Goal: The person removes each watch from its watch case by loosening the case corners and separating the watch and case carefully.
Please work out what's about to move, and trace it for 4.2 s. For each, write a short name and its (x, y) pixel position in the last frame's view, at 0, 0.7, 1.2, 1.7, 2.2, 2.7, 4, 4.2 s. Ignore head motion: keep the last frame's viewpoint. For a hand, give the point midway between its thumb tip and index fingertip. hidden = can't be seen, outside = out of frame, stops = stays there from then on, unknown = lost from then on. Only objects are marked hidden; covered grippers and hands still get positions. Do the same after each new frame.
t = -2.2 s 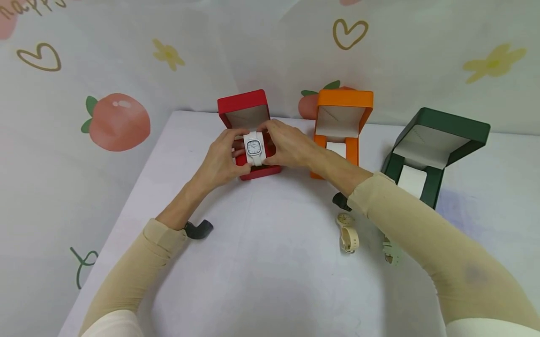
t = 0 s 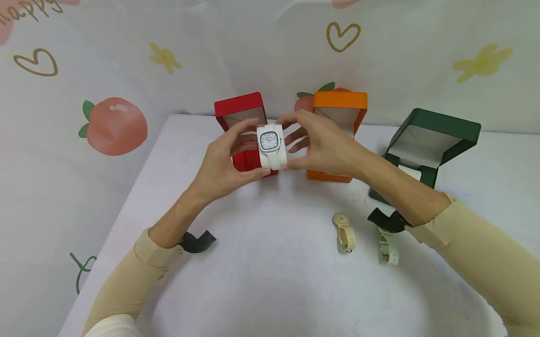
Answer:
white wristwatch: (270, 144) (296, 161) (312, 184) (321, 193) stops
white watch cushion: (272, 147) (297, 164) (310, 186) (318, 195) (319, 196) (318, 196) (314, 195) (314, 195)
left hand: (261, 147) (286, 166) (300, 188) (308, 196) (311, 197) (309, 197) stops
right hand: (278, 147) (303, 166) (316, 189) (316, 193) (312, 194) (314, 195) stops

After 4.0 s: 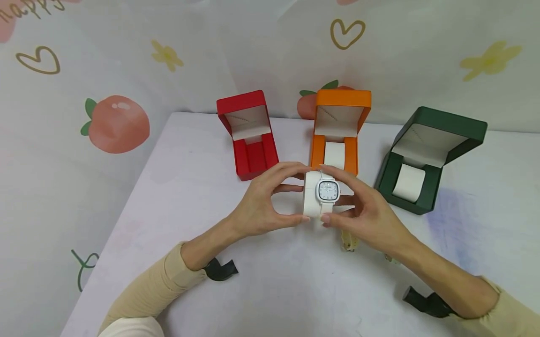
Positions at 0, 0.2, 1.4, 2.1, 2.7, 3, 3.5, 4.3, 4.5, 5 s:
white watch cushion: (316, 195) (317, 195) (314, 194) (313, 199) (312, 201) (312, 202) (312, 205) (311, 208) stops
left hand: (308, 196) (308, 197) (307, 195) (304, 198) (304, 200) (304, 201) (304, 204) (303, 207) stops
right hand: (321, 194) (320, 196) (322, 195) (322, 201) (324, 197) (324, 198) (325, 197) (329, 191) stops

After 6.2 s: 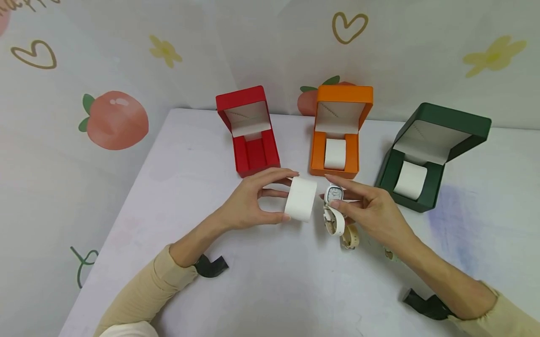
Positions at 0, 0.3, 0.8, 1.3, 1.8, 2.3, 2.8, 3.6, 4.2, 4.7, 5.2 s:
white wristwatch: (334, 205) (333, 207) (332, 209) (329, 209) (321, 209) (310, 215) (303, 209) (300, 213) stops
white watch cushion: (300, 199) (297, 196) (293, 192) (288, 187) (281, 178) (270, 165) (267, 161) (261, 155) (258, 153) (256, 152) (255, 150)
beige wristwatch: (350, 235) (350, 235) (350, 235) (350, 235) (350, 235) (347, 243) (360, 247) stops
left hand: (292, 197) (288, 194) (285, 190) (280, 184) (271, 177) (261, 165) (257, 162) (251, 155) (249, 153) stops
right hand: (328, 193) (328, 195) (327, 197) (326, 197) (320, 204) (309, 208) (301, 203) (298, 208) stops

